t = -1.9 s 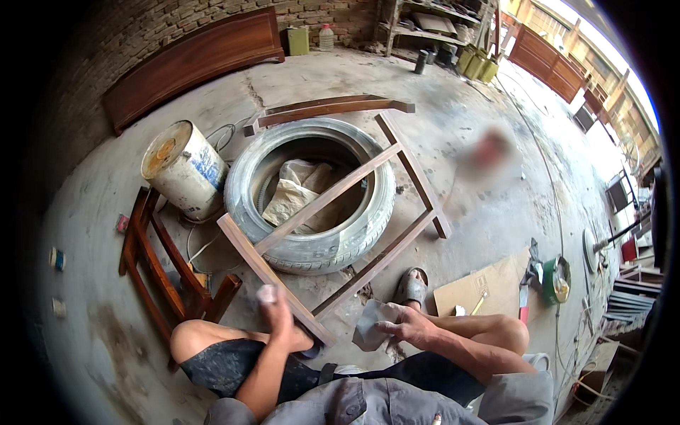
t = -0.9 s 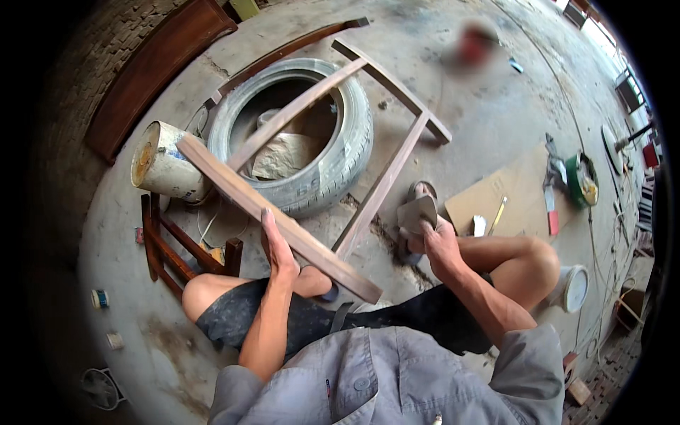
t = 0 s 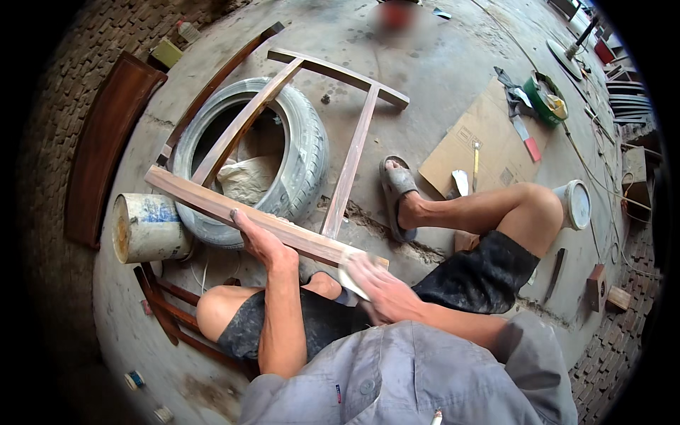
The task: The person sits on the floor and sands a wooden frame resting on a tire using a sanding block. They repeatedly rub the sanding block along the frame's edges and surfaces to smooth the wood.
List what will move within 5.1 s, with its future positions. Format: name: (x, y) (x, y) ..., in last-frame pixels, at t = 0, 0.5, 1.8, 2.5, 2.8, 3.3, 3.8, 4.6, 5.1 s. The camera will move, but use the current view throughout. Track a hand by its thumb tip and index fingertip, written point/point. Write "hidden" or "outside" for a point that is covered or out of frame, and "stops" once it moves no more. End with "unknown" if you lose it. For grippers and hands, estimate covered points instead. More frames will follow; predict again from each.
folded sandpaper sheet: (353, 273) (349, 262) (345, 265) (290, 240) (290, 246) (243, 215) (249, 230) (325, 255) (303, 253)
left hand: (234, 213)/(248, 212) (238, 212)/(250, 213) (244, 213)/(256, 212) (246, 227)/(269, 206) (245, 229)/(270, 210) (257, 223)/(279, 207) (260, 237)/(281, 220) (253, 234)/(274, 218) (248, 234)/(267, 217)
right hand: (371, 303)/(355, 263) (355, 294)/(349, 255) (356, 292)/(340, 250) (306, 267)/(292, 232) (301, 268)/(287, 231) (267, 245)/(251, 209) (247, 248)/(235, 211) (325, 280)/(310, 243) (321, 277)/(298, 241)

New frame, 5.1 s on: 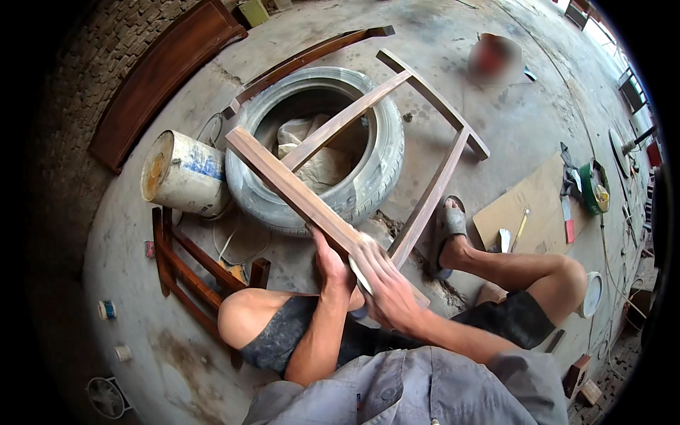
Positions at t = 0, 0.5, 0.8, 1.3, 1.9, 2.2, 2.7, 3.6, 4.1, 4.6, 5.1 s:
wooden frame with two crossbars: (346, 116) (349, 115) (348, 116) (351, 116) (347, 123) (351, 121) (358, 120) (360, 127) stops
folded sandpaper sheet: (361, 263) (372, 276) (368, 277) (397, 293) (318, 228) (382, 279) (292, 188) (285, 201) (281, 200) (259, 182) (281, 201)
left hand: (308, 224)/(330, 213) (307, 224)/(331, 215) (308, 223)/(334, 216) (318, 225)/(341, 216) (323, 234)/(342, 217) (330, 229)/(349, 217) (331, 230)/(331, 215) (344, 238)/(347, 225) (345, 240)/(350, 228) (345, 240)/(352, 230) (332, 239)/(337, 229)
right hand: (369, 291)/(363, 251) (382, 299)/(369, 262) (390, 306)/(375, 271) (403, 311)/(386, 280) (333, 239)/(308, 211) (387, 284)/(361, 254) (303, 232)/(291, 196) (293, 225)/(280, 188) (287, 224)/(276, 188) (266, 209)/(258, 168) (292, 232)/(282, 193)

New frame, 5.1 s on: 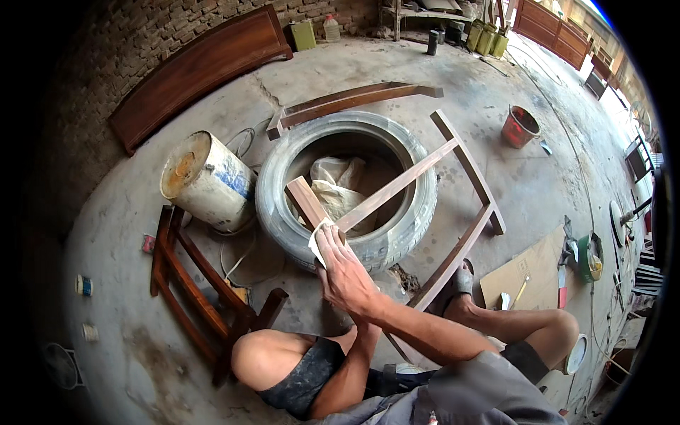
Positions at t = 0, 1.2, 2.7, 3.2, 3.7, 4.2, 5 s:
wooden frame with two crossbars: (398, 184) (401, 182) (396, 186) (397, 185) (397, 185) (408, 186) (435, 189)
folded sandpaper sheet: (321, 240) (340, 244) (359, 291) (381, 313) (352, 282) (388, 317) (447, 368)
left hand: (352, 284)/(356, 274) (347, 285)/(351, 279) (345, 294)/(344, 282) (354, 299)/(356, 286) (352, 298)/(360, 286) (353, 282)/(377, 279) (364, 267)/(395, 278)
right hand: (324, 273)/(325, 233) (352, 263)/(345, 229) (357, 311)/(360, 276) (368, 332)/(382, 296) (351, 316)/(369, 276) (387, 351)/(403, 311) (440, 395)/(456, 362)

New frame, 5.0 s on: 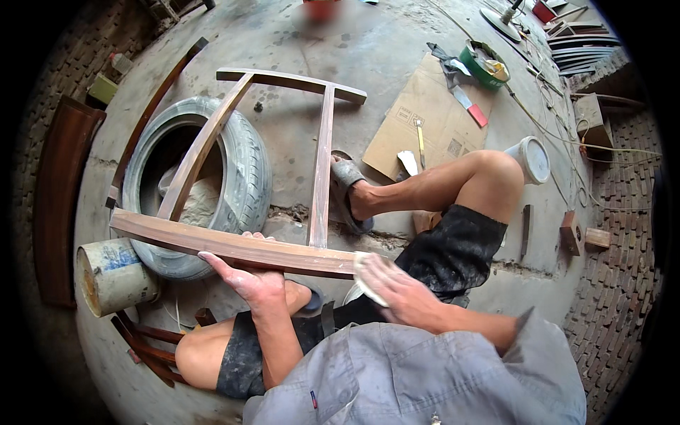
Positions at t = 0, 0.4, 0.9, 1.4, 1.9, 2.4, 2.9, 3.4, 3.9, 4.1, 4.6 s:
wooden frame with two crossbars: (206, 138) (199, 140) (203, 138) (201, 141) (204, 144) (207, 145) (207, 143) (224, 137) (221, 143) (218, 149) (210, 156)
folded sandpaper sheet: (367, 277) (419, 281) (327, 274) (337, 287) (311, 282) (311, 231) (299, 269) (322, 170) (350, 117) (333, 137) (330, 122)
left hand: (201, 255)/(241, 237) (199, 250)/(231, 231) (203, 245)/(233, 226) (199, 249)/(232, 235) (196, 262)/(228, 248) (197, 262)/(225, 252) (198, 266)/(224, 253) (211, 266)/(234, 256) (219, 273)/(233, 264) (216, 281)/(229, 272) (215, 287)/(229, 278)
right hand: (387, 306)/(368, 268) (416, 301)/(402, 262) (361, 296)/(335, 266) (369, 302)/(339, 276) (334, 298)/(301, 276) (321, 268)/(297, 239) (319, 275)/(295, 249) (327, 188)/(318, 163) (359, 136)/(344, 113) (342, 157)/(329, 132) (334, 147)/(328, 122)

